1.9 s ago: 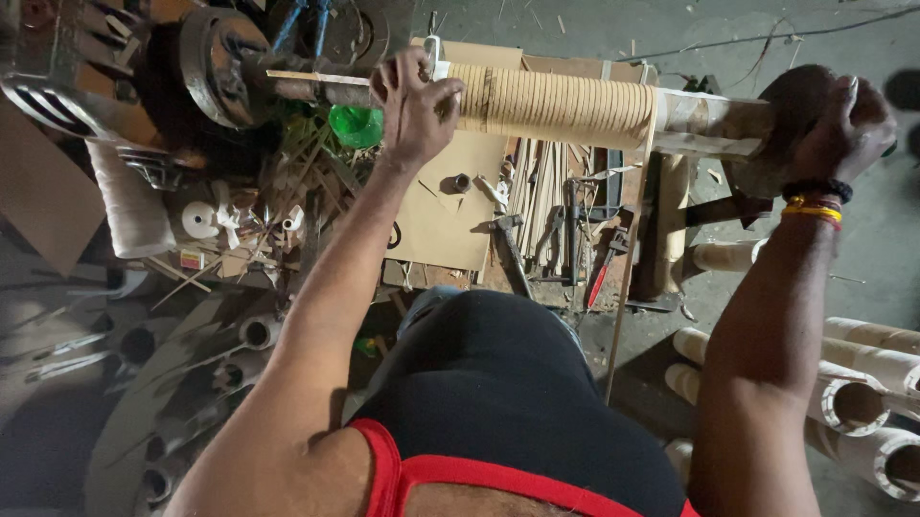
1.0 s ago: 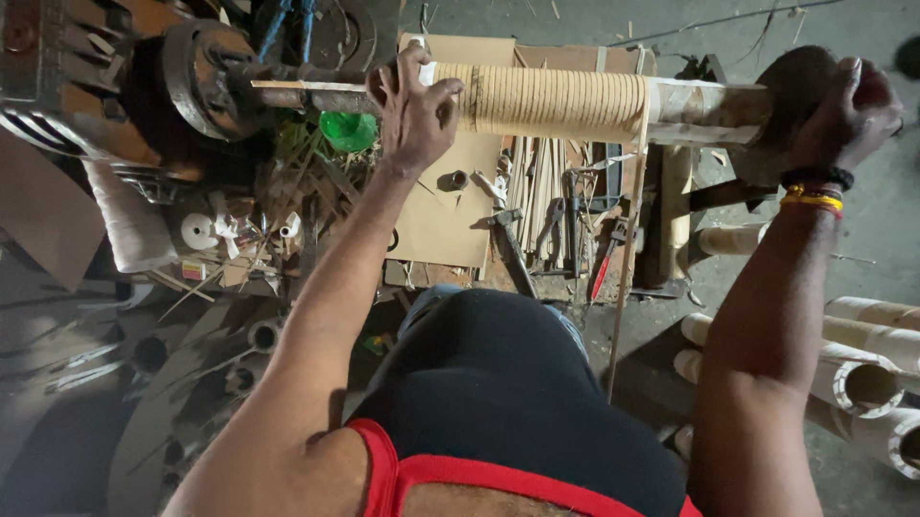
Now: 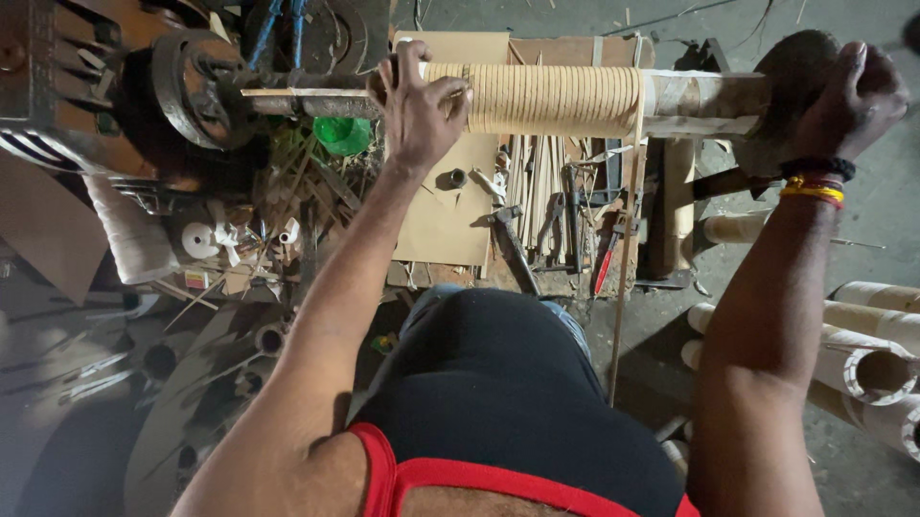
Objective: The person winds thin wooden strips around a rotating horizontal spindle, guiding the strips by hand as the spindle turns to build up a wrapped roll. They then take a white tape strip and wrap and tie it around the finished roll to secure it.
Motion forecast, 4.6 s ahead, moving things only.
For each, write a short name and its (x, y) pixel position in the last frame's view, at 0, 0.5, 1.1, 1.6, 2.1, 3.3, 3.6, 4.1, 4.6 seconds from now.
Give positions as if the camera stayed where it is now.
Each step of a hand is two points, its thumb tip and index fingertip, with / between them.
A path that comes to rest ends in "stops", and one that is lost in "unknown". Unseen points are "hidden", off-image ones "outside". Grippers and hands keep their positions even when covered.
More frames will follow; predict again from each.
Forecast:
left hand: (466, 99)/(458, 92) (467, 102)/(469, 90) (476, 101)/(479, 90) (489, 95)/(480, 83) (497, 96)/(488, 87) (502, 93)/(509, 79) (514, 91)/(508, 78) (512, 91)/(517, 79) (523, 91)/(524, 77)
right hand: (864, 30)/(849, 36) (866, 31)/(852, 37) (866, 27)/(854, 37) (868, 25)/(855, 33) (861, 28)/(847, 36) (860, 27)/(841, 58) (860, 28)/(839, 59) (866, 22)/(841, 42) (860, 28)/(846, 39)

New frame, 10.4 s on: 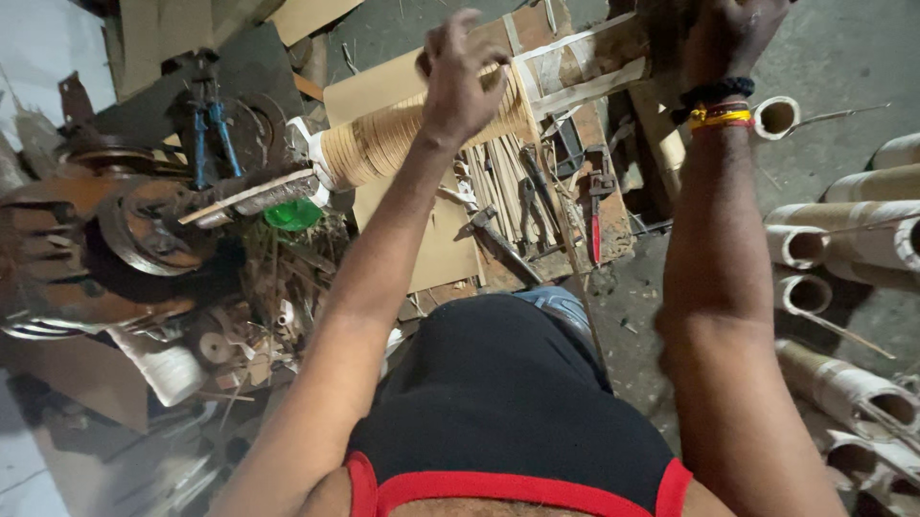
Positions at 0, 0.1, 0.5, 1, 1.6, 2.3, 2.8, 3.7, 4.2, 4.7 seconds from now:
short thin tan strip: hidden hidden hidden hidden hidden hidden hidden (557, 229) (537, 227) (540, 204)
left hand: (515, 65)/(511, 43) (524, 70)/(526, 50) (527, 204)/(529, 165) (299, 349)/(283, 344) (444, 350)/(440, 341) (451, 368)/(442, 358) (449, 360)/(440, 345) (546, 253)/(560, 230) (528, 240)/(537, 223) (534, 216)/(548, 203)

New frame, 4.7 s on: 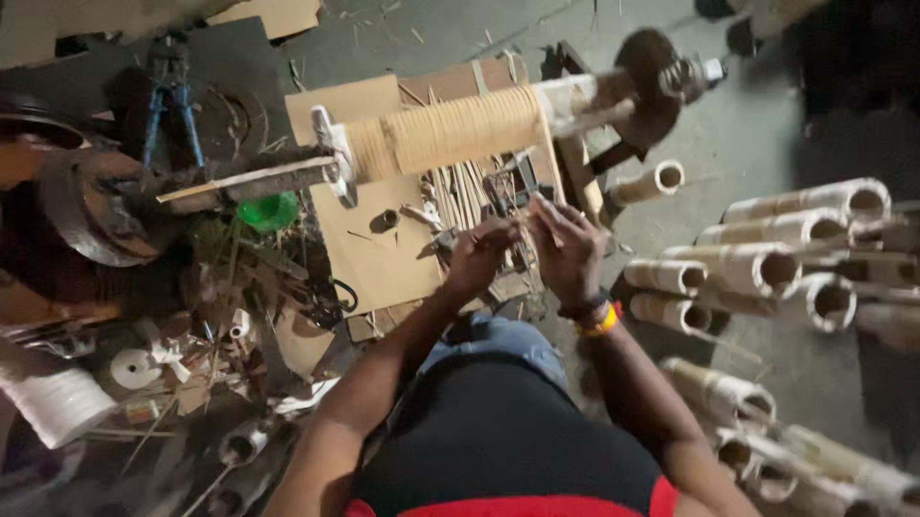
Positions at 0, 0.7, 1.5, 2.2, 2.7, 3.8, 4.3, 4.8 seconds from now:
short thin tan strip: (520, 218) (546, 169) (544, 177) (555, 180) (555, 185) (572, 175) (548, 214) (562, 199)
left hand: (509, 231)/(520, 220) (552, 199)/(562, 188) (545, 208)/(554, 190) (543, 197)/(556, 197) (542, 197)/(558, 193) (573, 197)/(586, 183) (544, 240)/(569, 262) (532, 194)/(547, 192)
right hand: (537, 219)/(540, 201) (558, 160)/(564, 147) (547, 142)/(551, 129) (556, 141)/(551, 132) (558, 148)/(559, 137) (580, 147)/(576, 136) (563, 155)/(563, 141) (563, 159)/(570, 148)

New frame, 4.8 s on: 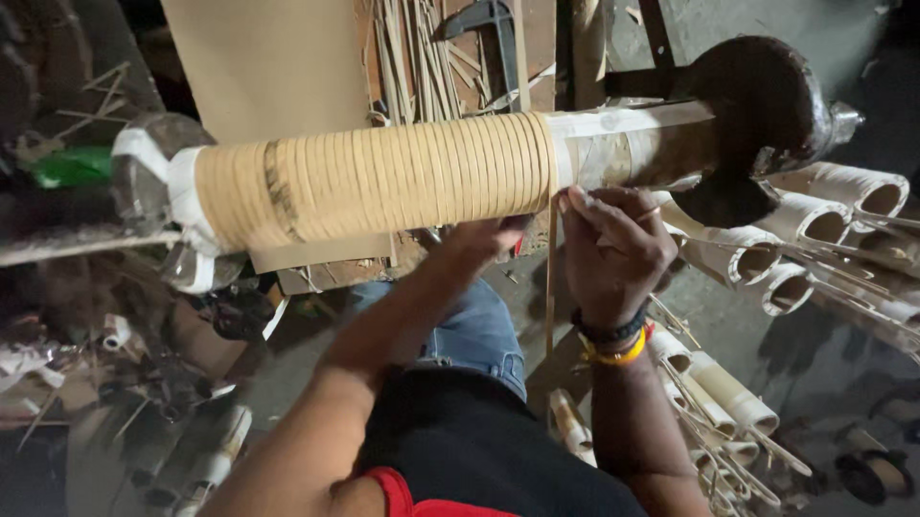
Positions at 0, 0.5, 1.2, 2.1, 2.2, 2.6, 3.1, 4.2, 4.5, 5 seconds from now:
black-handled scissors: (222, 300) (222, 300) (222, 300) (222, 300) (222, 300) (222, 300) (240, 241) (150, 429) (200, 367) (254, 244)
short thin tan strip: (552, 205) (616, 92) (624, 279) (565, 69) (502, 100) (360, 169) (132, 385) (150, 356) (175, 336) (180, 351)
left hand: (518, 155)/(537, 156) (542, 127)/(556, 129) (593, 201)/(595, 192) (593, 133)/(584, 123) unknown
right hand: (566, 196)/(579, 194) (572, 224)/(584, 211) (580, 246)/(600, 233) (645, 219)/(666, 218) (656, 208)/(677, 204) (643, 287)/(642, 277) (280, 241)/(290, 215) (281, 469)/(281, 389) (291, 402)/(301, 377) (275, 269)/(288, 249)

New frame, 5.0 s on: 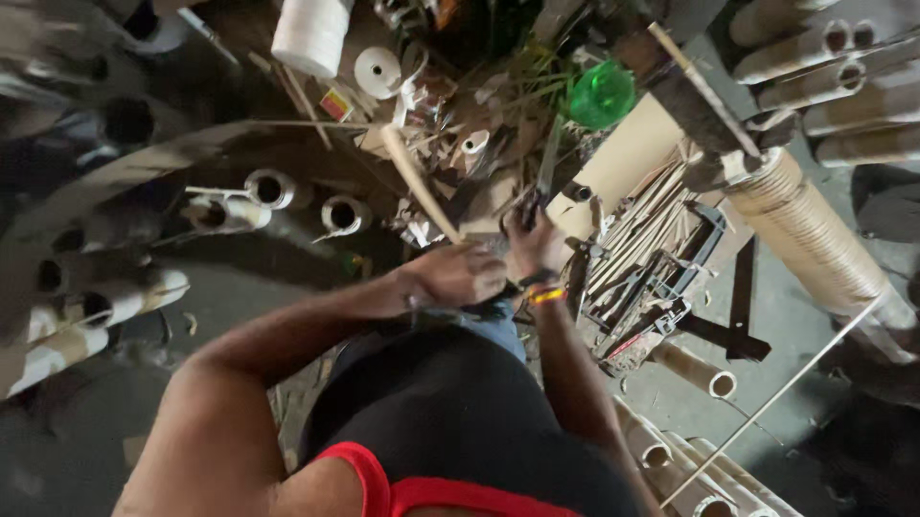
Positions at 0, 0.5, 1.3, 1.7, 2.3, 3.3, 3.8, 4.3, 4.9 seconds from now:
short thin tan strip: (421, 190) (535, 182) (404, 214) (469, 216) (606, 271) (585, 410) (629, 396) (636, 405) (623, 404)
white tape strip: (417, 227) (417, 227) (417, 227) (417, 227) (417, 227) (417, 227) (417, 227) (421, 229) (403, 259)
left hand: (498, 285)/(502, 276) (506, 269)/(505, 250) (391, 234)/(390, 217) (451, 236)/(458, 226) (566, 277)/(579, 262) (553, 397)/(574, 404) (593, 388)/(609, 379) (416, 219)/(403, 209) (383, 222)/(386, 220)
right hand: (516, 211)/(529, 210) (511, 222)/(500, 226) (571, 125)/(596, 107) (609, 165)/(602, 161) (607, 283)/(641, 272) (607, 432)/(604, 433) (666, 417)/(663, 400) (675, 407)/(674, 395) (655, 399)/(647, 389)

